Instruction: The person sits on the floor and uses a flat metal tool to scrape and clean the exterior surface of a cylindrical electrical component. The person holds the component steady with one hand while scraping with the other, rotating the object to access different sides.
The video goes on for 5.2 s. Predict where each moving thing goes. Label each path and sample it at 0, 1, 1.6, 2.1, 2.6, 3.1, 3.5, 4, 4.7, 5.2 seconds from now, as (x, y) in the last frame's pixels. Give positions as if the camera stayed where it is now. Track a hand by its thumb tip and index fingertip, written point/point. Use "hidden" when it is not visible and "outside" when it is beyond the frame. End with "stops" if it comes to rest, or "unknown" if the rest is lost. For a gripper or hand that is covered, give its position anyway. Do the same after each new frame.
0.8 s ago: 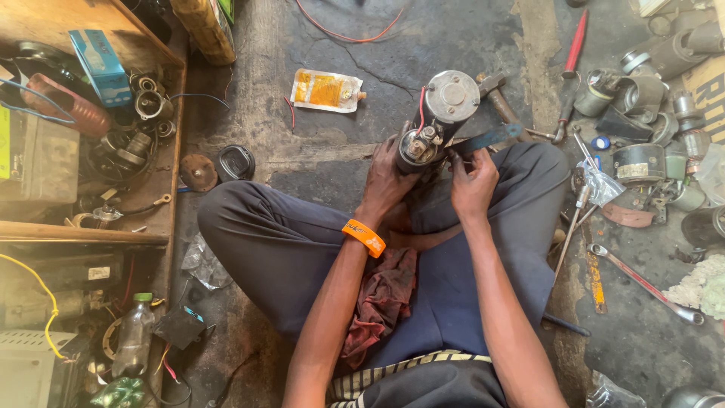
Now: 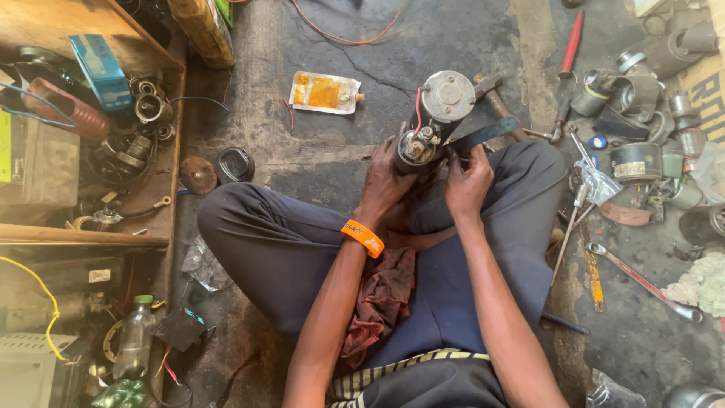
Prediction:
flat blue metal blade: (485, 134) (467, 147) (475, 132) (468, 131) (472, 131) (451, 151) (462, 149) (464, 141) (447, 158) (458, 151)
right hand: (452, 154)/(458, 143) (450, 157)/(454, 158) (446, 156)/(450, 148) (453, 144)/(461, 142) (447, 149)/(458, 131) (442, 164)/(447, 158) (460, 158)/(464, 159) (444, 162)/(450, 162) (443, 166)/(449, 161) (447, 162)/(455, 167)

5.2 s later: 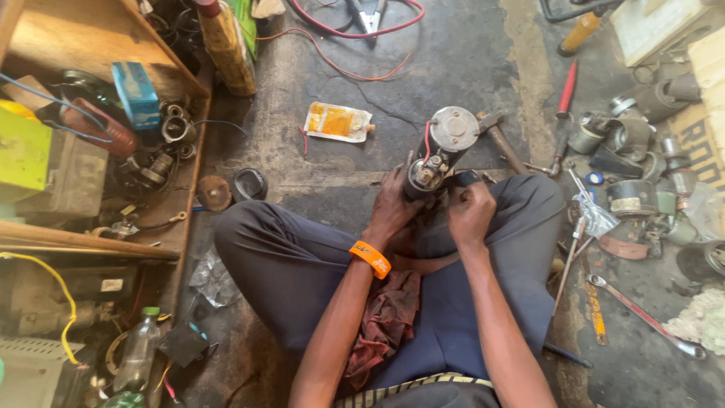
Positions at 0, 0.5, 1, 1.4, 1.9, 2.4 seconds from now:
flat blue metal blade: (461, 179) (470, 175) (481, 167) (455, 182) (455, 184) (518, 173)
left hand: (431, 200)/(407, 150) (429, 199)/(408, 151) (427, 201)/(408, 152) (430, 202)/(409, 152) (429, 202)/(407, 152) (449, 244)/(414, 193)
right hand: (451, 189)/(459, 193) (454, 186)/(458, 186) (455, 180)/(458, 172) (447, 191)/(453, 194) (439, 197)/(445, 204) (477, 184)/(479, 189)

